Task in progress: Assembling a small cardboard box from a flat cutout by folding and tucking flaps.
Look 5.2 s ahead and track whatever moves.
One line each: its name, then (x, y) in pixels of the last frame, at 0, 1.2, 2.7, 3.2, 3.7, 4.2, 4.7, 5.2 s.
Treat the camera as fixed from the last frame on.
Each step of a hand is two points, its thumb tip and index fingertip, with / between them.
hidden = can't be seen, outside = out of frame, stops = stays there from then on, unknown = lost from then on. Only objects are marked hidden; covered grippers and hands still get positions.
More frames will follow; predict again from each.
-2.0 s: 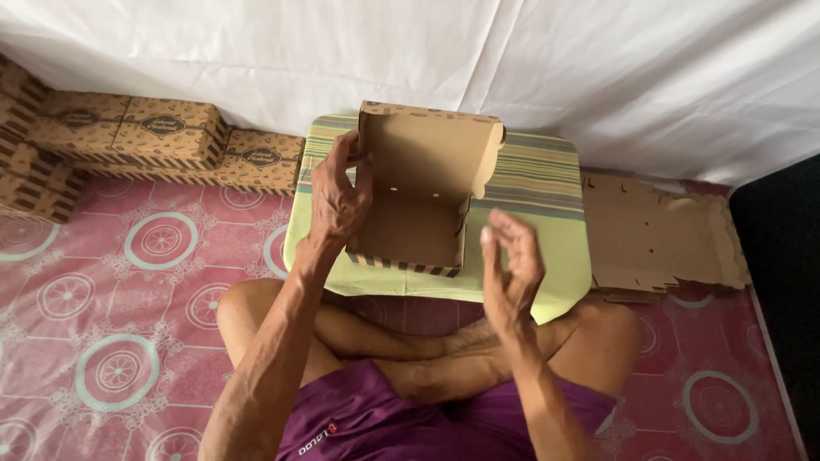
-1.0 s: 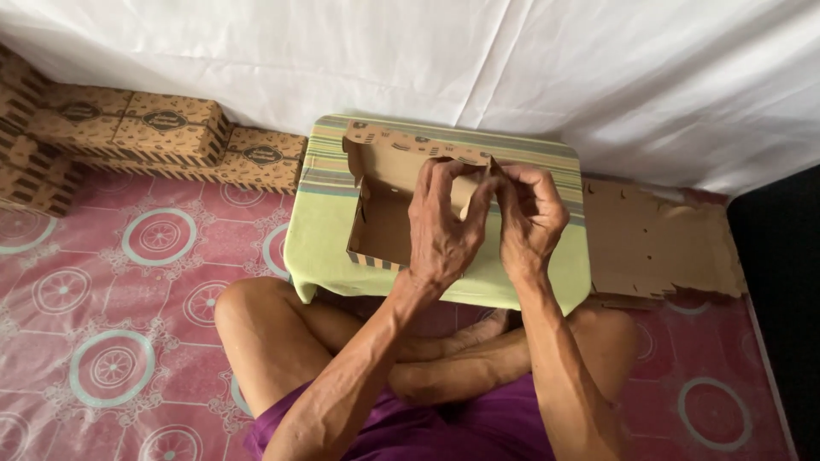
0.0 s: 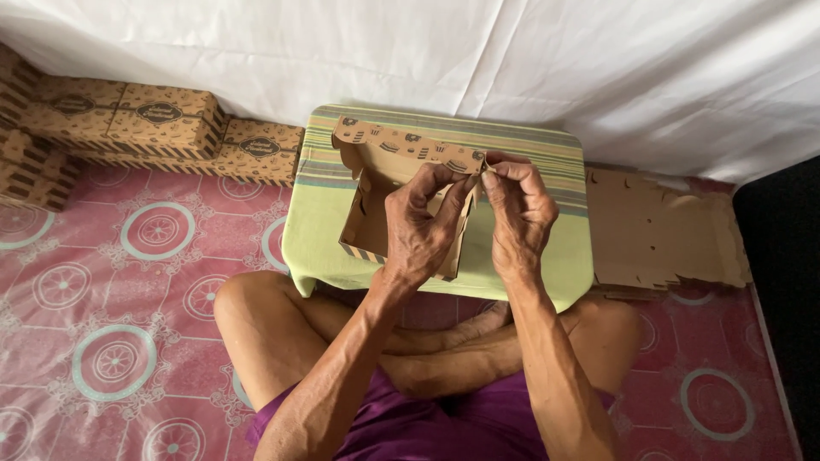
small printed brown cardboard box: (404, 192) (408, 193) (437, 194) (437, 190) (437, 194) (435, 201) (432, 217) (431, 222)
left hand: (469, 183)/(466, 186) (468, 183)/(464, 186) (363, 140)/(365, 141) (366, 137)/(366, 147) (369, 141)/(371, 153) (371, 155)/(369, 162) (370, 224)/(396, 197) (371, 258)/(390, 227)
right hand: (486, 175)/(491, 177) (484, 183)/(488, 181) (520, 140)/(517, 125) (515, 141)/(512, 157) (517, 152)/(523, 170) (519, 163)/(521, 183) (510, 220)/(492, 194) (500, 252)/(486, 216)

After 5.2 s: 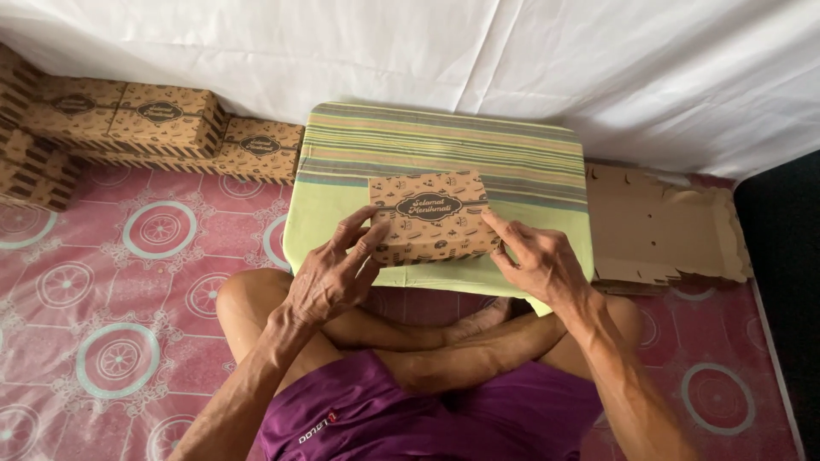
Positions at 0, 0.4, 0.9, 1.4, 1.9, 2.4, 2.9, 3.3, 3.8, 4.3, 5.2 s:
left hand: (370, 253)/(389, 222) (374, 264)/(393, 230) (370, 264)/(393, 232) (405, 271)/(419, 244) (418, 262)/(434, 250) (377, 246)/(380, 221) (373, 195)/(373, 228) (379, 164)/(374, 195) (383, 229)/(370, 258) (384, 205)/(374, 227) (465, 254)/(461, 201)
right hand: (500, 246)/(485, 210) (507, 258)/(484, 218) (505, 262)/(488, 229) (476, 259)/(464, 247) (463, 254)/(460, 248) (476, 230)/(473, 223) (409, 231)/(419, 175) (411, 228)/(420, 176) (409, 225)/(419, 176) (413, 225)/(420, 177) (486, 182)/(486, 186)

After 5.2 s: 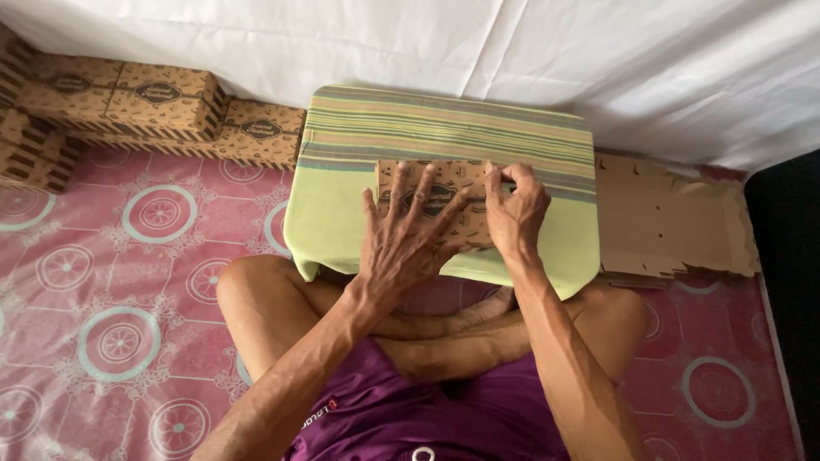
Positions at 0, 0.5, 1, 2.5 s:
small printed brown cardboard box: (434, 205) (435, 206) (436, 205) (386, 193)
left hand: (470, 246)/(466, 192) (470, 247)/(469, 193) (467, 245)/(466, 192) (348, 231)/(323, 200)
right hand: (492, 172)/(492, 176) (498, 234)/(504, 245) (487, 157)/(497, 168) (410, 252)/(447, 208)

